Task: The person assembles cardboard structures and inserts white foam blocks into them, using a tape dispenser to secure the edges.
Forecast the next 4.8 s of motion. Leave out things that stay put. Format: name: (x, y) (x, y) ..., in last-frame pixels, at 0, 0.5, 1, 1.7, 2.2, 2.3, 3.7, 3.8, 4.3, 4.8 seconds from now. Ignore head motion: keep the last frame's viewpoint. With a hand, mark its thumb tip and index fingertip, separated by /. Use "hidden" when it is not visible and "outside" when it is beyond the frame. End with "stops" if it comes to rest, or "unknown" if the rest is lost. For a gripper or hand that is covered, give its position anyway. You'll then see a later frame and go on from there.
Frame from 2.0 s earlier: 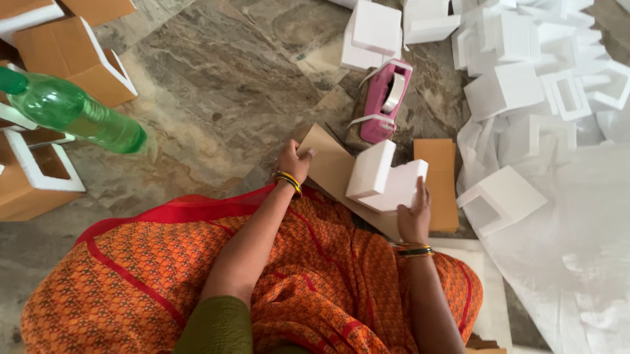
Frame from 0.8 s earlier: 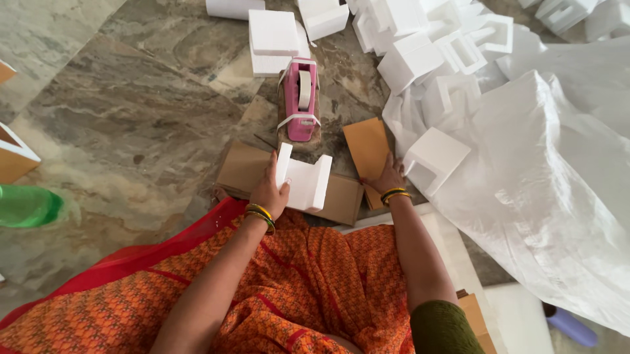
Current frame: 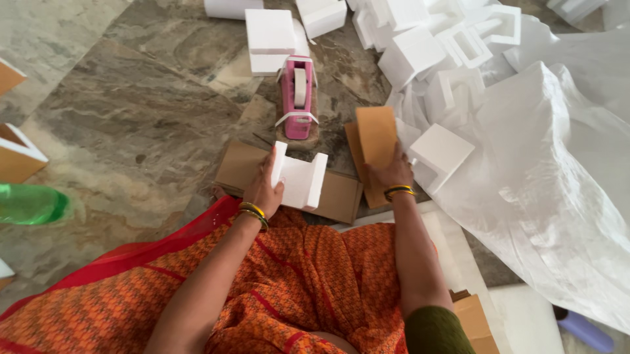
white U-shaped foam block: (298, 179) (314, 165) (283, 174) (304, 173) (303, 183) (302, 185) (300, 181) stops
short orange-brown cardboard strip: (379, 148) (283, 184) (314, 174) (302, 175) (299, 181) (300, 180) (298, 174) stops
long brown cardboard strip: (287, 182) (287, 182) (287, 182) (287, 182) (290, 182) (294, 181) (306, 207) (307, 211) stops
left hand: (280, 184)/(272, 147) (289, 188)/(290, 167) (290, 180)/(274, 145) (291, 180)/(270, 147) (287, 187)/(271, 162) (285, 189)/(268, 164) (296, 153)/(298, 149) (296, 156)/(299, 151) (290, 148)/(289, 147) (294, 151)/(287, 148)
right hand: (366, 168)/(401, 141) (310, 208)/(295, 182) (284, 198)/(283, 180) (303, 215)/(314, 210) (364, 173)/(355, 169) (362, 177)/(358, 165) (323, 158)/(318, 146) (323, 157)/(319, 145) (320, 159)/(315, 143) (312, 162)/(310, 146)

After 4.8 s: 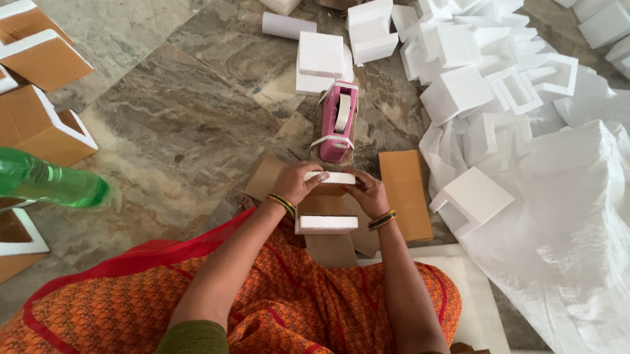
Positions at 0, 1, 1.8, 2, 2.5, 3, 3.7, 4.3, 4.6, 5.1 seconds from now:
white U-shaped foam block: (327, 204) (329, 197) (329, 198) (324, 198) (327, 203) (327, 205) (322, 201) (322, 183) (316, 200) (324, 200)
short orange-brown cardboard strip: (327, 201) (331, 194) (332, 193) (328, 196) (329, 201) (329, 203) (327, 199) (329, 177) (324, 197) (322, 196)
long brown cardboard strip: (329, 242) (327, 233) (327, 235) (322, 236) (324, 238) (323, 240) (323, 238) (316, 226) (305, 240) (308, 242)
left hand: (328, 176)/(320, 170) (334, 176)/(332, 165) (331, 190)/(330, 165) (344, 185)/(328, 168) (339, 189)/(329, 177) (334, 190)/(329, 176) (326, 188)/(322, 170) (332, 165)/(326, 139) (325, 188)/(328, 169) (325, 131)/(317, 135)
right hand: (344, 188)/(343, 171) (362, 136)/(361, 132) (350, 189)/(349, 190) (344, 191)/(340, 192) (349, 149)/(346, 152) (342, 180)/(336, 175) (341, 197)/(351, 172) (358, 196)/(338, 201) (351, 206)/(353, 202) (342, 188)/(347, 172)

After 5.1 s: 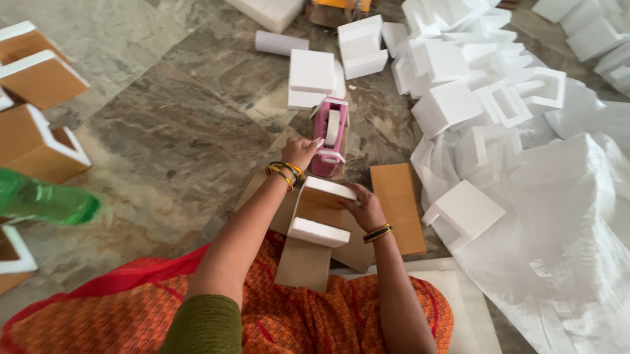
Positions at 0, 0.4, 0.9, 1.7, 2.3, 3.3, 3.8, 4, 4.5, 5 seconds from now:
white U-shaped foam block: (321, 213) (321, 214) (327, 222) (333, 224) (331, 225) (331, 224) (329, 223) (328, 223) (328, 222) (331, 228)
short orange-brown cardboard strip: (320, 208) (320, 209) (330, 219) (332, 221) (328, 223) (327, 220) (327, 221) (326, 219) (325, 219) (336, 239)
long brown cardboard strip: (305, 256) (304, 255) (305, 263) (311, 264) (309, 263) (310, 261) (310, 262) (310, 261) (308, 263) (307, 198)
left hand: (323, 144)/(315, 147) (331, 148)/(327, 148) (322, 205)/(315, 204) (322, 207)/(312, 177) (322, 216)/(321, 181) (334, 171)/(328, 178) (326, 186)/(323, 184) (325, 189)/(322, 188) (297, 201)/(295, 198) (324, 204)/(323, 202)
right hand: (340, 201)/(345, 185) (340, 200)/(345, 184) (347, 213)/(343, 188) (350, 213)/(343, 192) (352, 216)/(343, 194) (350, 213)/(344, 193) (349, 212)/(343, 192) (346, 212)/(343, 192) (348, 213)/(345, 193) (359, 237)/(377, 192)

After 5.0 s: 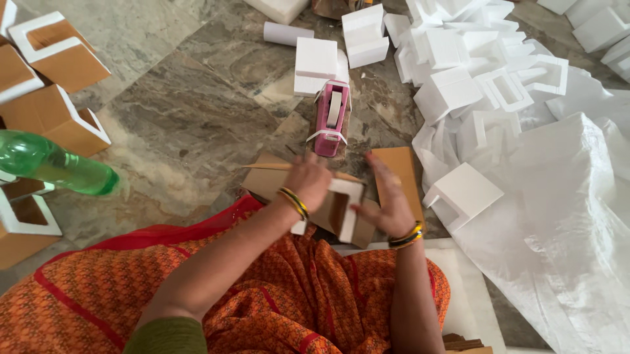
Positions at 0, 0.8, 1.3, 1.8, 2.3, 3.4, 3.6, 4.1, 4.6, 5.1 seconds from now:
white U-shaped foam block: (333, 200) (325, 193) (322, 200) (321, 193) (319, 190) (322, 188) (319, 188) (318, 190) stops
short orange-brown cardboard strip: (337, 210) (326, 202) (324, 201) (324, 195) (324, 192) (327, 188) (321, 191) stops
long brown cardboard strip: (310, 172) (331, 158) (320, 217) (320, 217) (318, 216) (319, 211) (313, 211) (314, 213) stops
left hand: (326, 178)/(325, 176) (328, 202)/(336, 153) (328, 177)/(333, 168) (325, 168)/(329, 158) (323, 174)/(328, 160) (320, 181)/(328, 155) (331, 184)/(325, 162) (327, 170)/(328, 170) (336, 181)/(327, 164) (318, 175)/(322, 163)
right hand: (358, 200)/(374, 158) (346, 190)/(342, 185) (333, 191)/(334, 176) (331, 179)/(330, 169) (359, 135)/(359, 132) (343, 178)/(342, 179) (343, 183)/(341, 182) (354, 150)/(347, 152) (341, 170)/(335, 171) (347, 206)/(349, 192)

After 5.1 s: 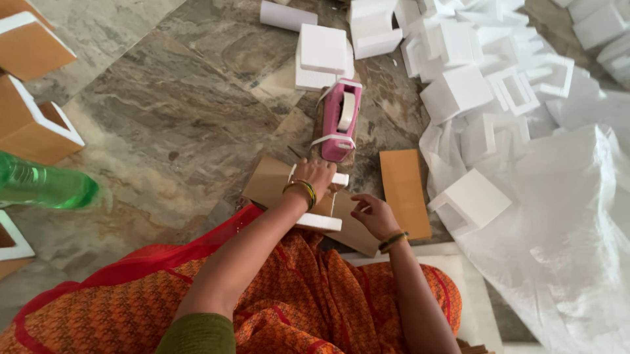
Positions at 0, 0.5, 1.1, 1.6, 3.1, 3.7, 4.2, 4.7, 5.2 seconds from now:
white U-shaped foam block: (319, 202) (323, 217) (334, 212) (339, 212) (340, 213) (338, 219) (333, 218) (320, 207) (324, 194)
short orange-brown cardboard strip: (324, 204) (325, 218) (331, 209) (336, 210) (337, 212) (336, 217) (329, 220) (328, 207) (330, 204)
long brown cardboard strip: (315, 228) (318, 244) hidden hidden hidden (334, 247) (331, 186) (305, 231) (322, 209)
left hand: (324, 184)/(328, 171) (330, 191)/(333, 186) (333, 179)/(321, 164) (333, 134)/(331, 135) (332, 196)/(325, 168) (327, 182)/(323, 181) (321, 182)/(306, 171) (319, 141)/(322, 147) (322, 183)/(304, 143)
right hand: (352, 215)/(354, 199) (337, 208)/(339, 194) (344, 200)/(344, 180) (347, 201)/(345, 182) (351, 201)/(347, 183) (350, 202)/(350, 182) (348, 204)/(346, 185) (343, 207)/(356, 193) (338, 226)/(348, 201)

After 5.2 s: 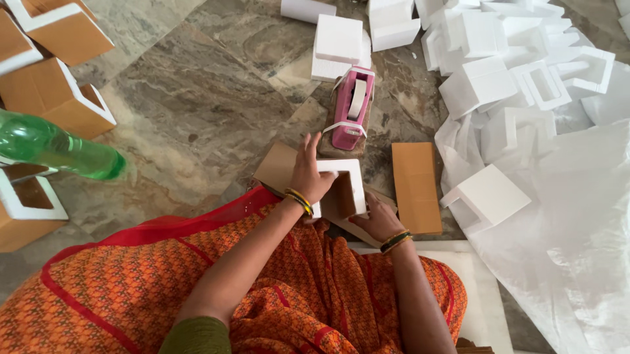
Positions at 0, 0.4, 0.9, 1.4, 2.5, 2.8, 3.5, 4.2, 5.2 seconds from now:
white U-shaped foam block: (338, 184) (340, 188) (344, 188) (351, 180) (357, 184) (357, 181) (354, 180) (353, 182) (351, 194)
short orange-brown cardboard strip: (343, 194) (343, 198) (348, 196) (348, 186) (364, 192) (363, 191) (361, 188) (359, 191) (354, 205)
left hand: (335, 172)/(318, 133) (329, 181)/(334, 157) (336, 184)/(349, 162) (340, 172)/(351, 147) (356, 178)/(349, 162) (355, 176)/(348, 160) (350, 173)/(347, 140) (348, 175)/(350, 129) (348, 188)/(350, 164)
right hand: (350, 216)/(361, 193) (384, 184)/(378, 171) (364, 120)/(360, 117) (360, 181)/(354, 185) (349, 179)/(346, 173) (350, 176)/(348, 174) (344, 176)/(342, 177) (340, 184)/(340, 175) (368, 141)/(366, 149)

